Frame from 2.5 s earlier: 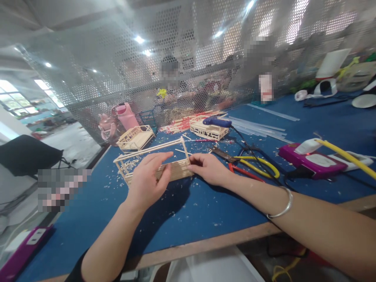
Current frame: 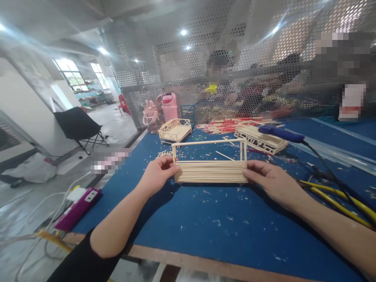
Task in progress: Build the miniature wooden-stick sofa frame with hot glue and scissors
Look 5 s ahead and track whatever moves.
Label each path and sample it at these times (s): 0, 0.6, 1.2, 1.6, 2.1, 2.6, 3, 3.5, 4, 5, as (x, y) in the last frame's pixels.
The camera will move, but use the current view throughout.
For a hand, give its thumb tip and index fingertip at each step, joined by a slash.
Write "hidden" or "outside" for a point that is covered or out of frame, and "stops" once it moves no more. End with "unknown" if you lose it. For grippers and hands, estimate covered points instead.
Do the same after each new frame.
long wooden-stick sofa frame: (210, 164) (211, 166) (211, 166) (210, 168) (209, 166) (210, 163) (210, 160) (204, 159) (205, 158) (209, 161)
left hand: (183, 167)/(179, 162) (185, 167)/(184, 167) (182, 169)/(181, 163) (184, 168)/(179, 169) (165, 154)/(164, 158) (169, 161)/(164, 165) (186, 149)/(184, 147) (246, 165)/(245, 162) (246, 161)/(244, 164) (171, 136)/(167, 141)
right hand: (239, 170)/(238, 172) (240, 171)/(239, 172) (239, 172)/(242, 176) (240, 175)/(243, 178) (239, 174)/(242, 177) (239, 173)/(244, 174) (243, 169)/(240, 170) (245, 169)/(243, 172) (246, 170)/(243, 171) (244, 170)/(241, 171)

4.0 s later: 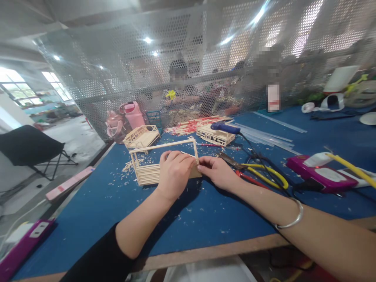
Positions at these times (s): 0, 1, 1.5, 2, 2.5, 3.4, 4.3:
long wooden-stick sofa frame: (162, 164) (168, 167) (169, 167) (169, 168) (170, 168) stops
left hand: (195, 161)/(195, 163) (126, 150)/(127, 154) (139, 167)/(138, 164) (144, 173)/(145, 173) (145, 171)/(146, 172) (149, 176)/(147, 177) (150, 177)/(150, 177)
right hand: (197, 168)/(196, 170) (196, 168)/(196, 169) (195, 170)/(197, 171) (196, 170)/(198, 171) (197, 162)/(196, 161) (198, 165)/(200, 167) (200, 166)/(202, 169)

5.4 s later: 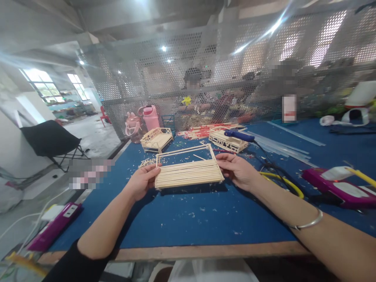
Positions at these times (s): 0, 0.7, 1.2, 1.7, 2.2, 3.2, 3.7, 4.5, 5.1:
long wooden-stick sofa frame: (188, 170) (188, 175) (188, 177) (190, 178) (189, 174) (186, 166) (183, 183) (185, 184) (186, 186)
thin wooden stick: (201, 157) (201, 157) (201, 157) (201, 157) (201, 157) (201, 157) (216, 163) (215, 139) (185, 173)
left hand: (164, 169)/(162, 166) (166, 173)/(163, 165) (163, 167)/(160, 169) (164, 174)/(161, 170) (166, 174)/(162, 164) (167, 171)/(162, 172) (166, 175)/(161, 176) stops
right hand: (215, 163)/(216, 159) (213, 164)/(218, 161) (217, 160)/(218, 169) (212, 170)/(222, 180) (209, 168)/(220, 176) (211, 166)/(217, 167) (225, 146)/(228, 157) (228, 155)/(226, 158) (203, 172)/(203, 176)

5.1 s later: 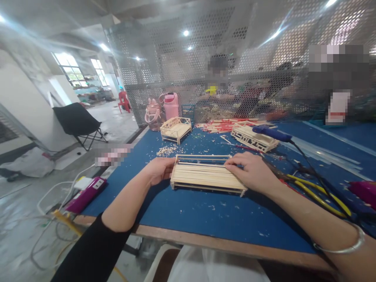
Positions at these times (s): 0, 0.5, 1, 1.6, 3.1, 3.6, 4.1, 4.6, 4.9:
thin wooden stick: (204, 163) (203, 159) (204, 160) (205, 162) (199, 174) (205, 171) hidden hidden hidden
scissors with red and yellow handles: (304, 186) (304, 186) (304, 186) (304, 186) (304, 186) (284, 177) (267, 188) stops
left hand: (180, 159)/(181, 162) (184, 162)/(183, 160) (183, 159)/(183, 159) (184, 163)/(178, 160) (255, 175)/(249, 189) (240, 165)/(233, 183) (248, 164)/(250, 181) (251, 164)/(255, 178) (249, 168)/(254, 183)
right hand: (226, 164)/(224, 169) (238, 154)/(229, 155) (237, 163)/(234, 166) (236, 165)/(233, 167) (276, 168)/(267, 168) (295, 188)/(290, 171) (275, 206)/(251, 173) (274, 206)/(251, 171) (271, 205)/(251, 171)

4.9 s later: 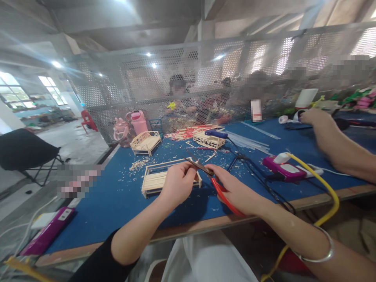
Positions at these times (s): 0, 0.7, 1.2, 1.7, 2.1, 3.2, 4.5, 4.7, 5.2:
long wooden-stick sofa frame: (170, 177) (170, 177) (170, 177) (170, 177) (170, 177) (170, 177) (172, 163) stops
thin wooden stick: hidden hidden hidden hidden (170, 187) (172, 169) (170, 152) (171, 150) (171, 154)
scissors with red and yellow handles: (214, 180) (219, 181) (220, 182) (221, 183) (228, 167) stops
left hand: (194, 167)/(200, 177) (200, 173)/(204, 187) (205, 172)/(208, 185) (207, 174)/(208, 188) (191, 174)/(200, 171) (148, 168)/(146, 171) (155, 164)/(146, 157) (156, 164)/(145, 157) (155, 168)/(145, 160)
right hand: (214, 189)/(200, 169) (223, 189)/(212, 180) (224, 193)/(210, 181) (222, 189)/(221, 190) (224, 168)/(235, 170) (194, 167)/(192, 170) (194, 159)/(192, 160) (195, 161)/(199, 155) (194, 161)/(196, 160)

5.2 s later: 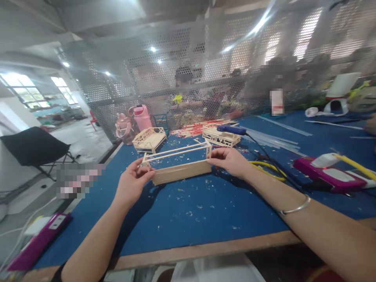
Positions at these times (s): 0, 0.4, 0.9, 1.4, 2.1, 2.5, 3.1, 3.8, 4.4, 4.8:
long wooden-stick sofa frame: (180, 165) (179, 168) (185, 180) (181, 178) stops
thin wooden stick: (177, 153) (178, 153) (181, 168) (185, 152) (170, 179) (164, 175) (167, 183) (168, 183) (168, 181) (166, 170)
scissors with red and yellow handles: (258, 168) (258, 168) (258, 168) (258, 168) (258, 168) (245, 165) (215, 174) (221, 178) (243, 158) (258, 171)
left hand: (158, 171)/(148, 160) (155, 173)/(147, 160) (158, 176)/(153, 168) (144, 163)/(140, 159) (205, 163)/(206, 170) (195, 162)/(199, 164) (192, 158)/(198, 163) (200, 163)/(198, 181) (193, 163)/(203, 155) (191, 165)/(197, 148)
right hand: (206, 161)/(208, 161) (206, 163)/(210, 162) (204, 163)/(210, 165) (211, 151)/(214, 155) (235, 163)/(235, 160) (251, 174)/(247, 158) (216, 181)/(204, 158) (220, 188)/(222, 186) (233, 162)/(244, 168) (222, 152)/(229, 156)

